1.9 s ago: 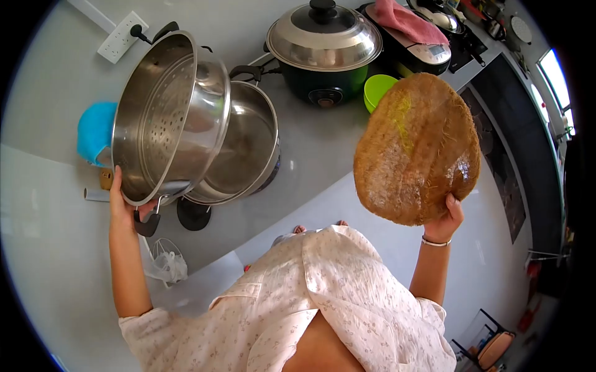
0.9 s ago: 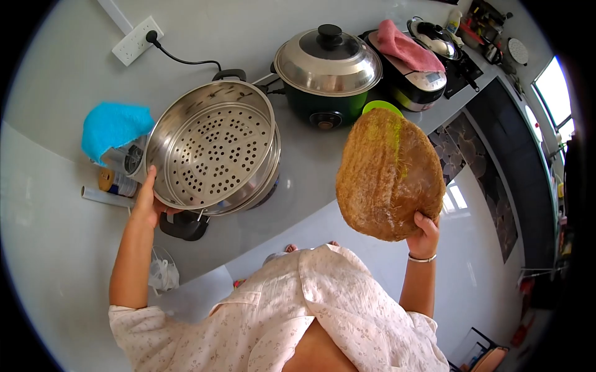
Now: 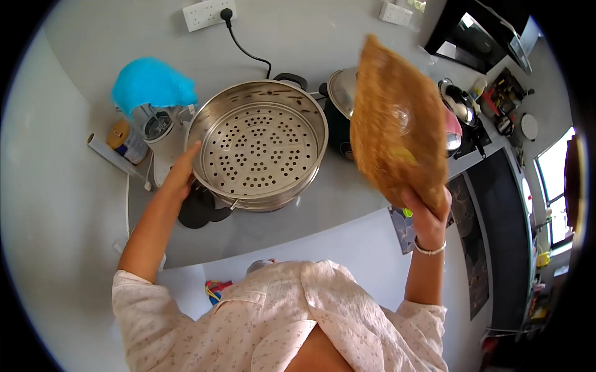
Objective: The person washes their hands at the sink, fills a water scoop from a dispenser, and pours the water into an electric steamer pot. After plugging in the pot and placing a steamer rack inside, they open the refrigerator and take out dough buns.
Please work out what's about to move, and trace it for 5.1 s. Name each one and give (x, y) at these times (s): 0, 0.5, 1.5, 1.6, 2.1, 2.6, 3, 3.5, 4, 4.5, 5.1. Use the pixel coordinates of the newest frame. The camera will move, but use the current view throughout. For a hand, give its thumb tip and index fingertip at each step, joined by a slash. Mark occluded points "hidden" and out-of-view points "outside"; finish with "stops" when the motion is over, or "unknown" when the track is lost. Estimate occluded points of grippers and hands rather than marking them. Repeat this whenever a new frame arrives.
round brown steamer liner: (399, 126) (256, 134) (266, 138) (266, 138) hidden hidden hidden hidden hidden hidden hidden
left hand: (197, 139)/(206, 145) (167, 188)/(180, 183) (305, 252)/(307, 250) (327, 250)/(328, 248) (424, 277)/(421, 277) (459, 277)/(455, 280) (476, 309)/(474, 310) unknown
right hand: (403, 198)/(407, 176) (269, 166)/(250, 157) (374, 278)/(373, 273) (379, 292)/(378, 288) (378, 326)/(375, 324) (393, 342)/(389, 342) (394, 350)/(390, 349) outside outside outside outside

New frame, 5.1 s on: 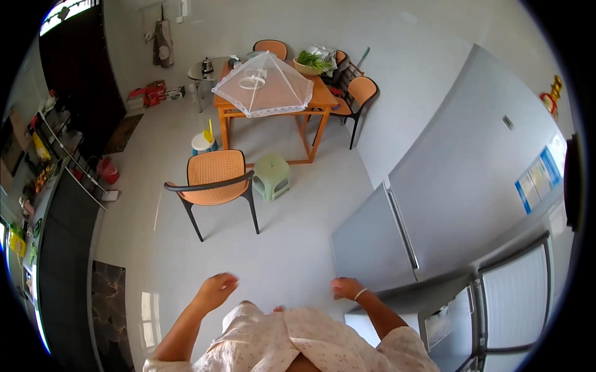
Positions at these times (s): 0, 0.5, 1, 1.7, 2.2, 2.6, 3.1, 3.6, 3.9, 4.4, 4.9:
orange woven chair with black frame: (215, 183) (215, 183) (214, 174) (224, 160) (235, 138) hidden hidden hidden hidden hidden hidden
silver upper refrigerator door: (470, 172) (470, 172) (470, 172) (464, 175) (462, 168) (483, 192) (467, 302) (465, 313) stops
clear plastic bag of buns: hidden hidden hidden hidden hidden hidden (460, 202) (460, 202) (461, 208) (462, 210) (459, 215)
left hand: (239, 286)/(238, 282) (249, 193)/(248, 183) (254, 181)/(253, 169) (255, 171)/(246, 165) (294, 151)/(295, 148) (328, 149)/(330, 151) (345, 161)/(346, 165) (390, 176)/(391, 180) (420, 184)/(421, 188) (448, 214)/(452, 215) (441, 209)/(447, 206)
right hand: (334, 290)/(333, 285) (353, 193)/(354, 186) (400, 144)/(400, 136) (407, 169)/(412, 162) (394, 158)/(398, 157) (358, 151)/(360, 150) (343, 176)/(346, 182) (440, 193)/(452, 204) (462, 215)/(467, 221) (450, 218)/(451, 216) (453, 223)/(456, 222)

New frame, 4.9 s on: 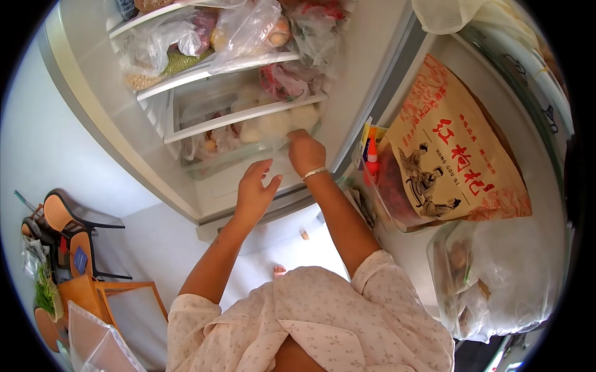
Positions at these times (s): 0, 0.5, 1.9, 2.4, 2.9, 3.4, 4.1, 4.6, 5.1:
round white dough bun: hidden hidden hidden hidden hidden (271, 121) (267, 126) (272, 135) (225, 180)
left hand: (279, 177)/(271, 159) (293, 148)/(293, 123) (256, 139)/(259, 129) (258, 134)/(256, 132) (266, 169)/(264, 164) (271, 163)/(267, 157) (261, 149)/(253, 134) (268, 155)/(264, 124) (218, 190)/(217, 173)
right hand: (294, 143)/(290, 135) (296, 134)/(298, 136) (303, 117)/(308, 115) (294, 133)/(305, 121) (289, 136)/(289, 120) (290, 148)/(295, 143) (269, 137)/(280, 114) (294, 130)/(298, 113) (291, 125)/(310, 102)

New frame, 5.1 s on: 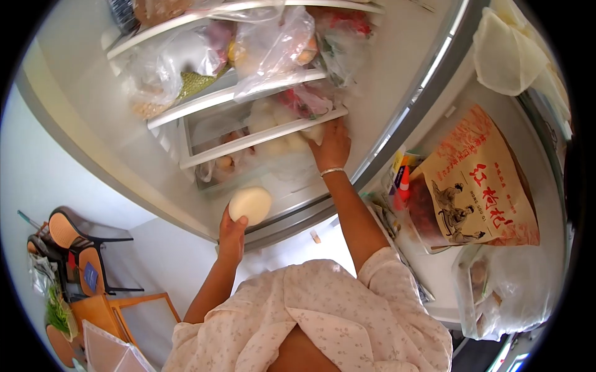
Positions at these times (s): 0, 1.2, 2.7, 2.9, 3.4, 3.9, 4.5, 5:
silver upper refrigerator door: (486, 203) (486, 203) (486, 203) (486, 203) (468, 214) (446, 219) (406, 224) (323, 123)
round white dough bun: (250, 205) (242, 214) (243, 259) (272, 270) (294, 313) outside outside outside
round white dough bun: (314, 132) (279, 210) (282, 266) (314, 280) (329, 330) outside outside outside
left hand: (246, 217)/(240, 197) (219, 214)/(256, 193) (223, 265)/(256, 242) (251, 280)/(284, 253) (271, 328)/(302, 293) outside/(261, 356) outside outside
right hand: (313, 140)/(332, 117) (281, 231)/(302, 194) (337, 298)/(330, 286) (388, 350)/(382, 342) (497, 369)/(519, 340) outside/(495, 354) unknown

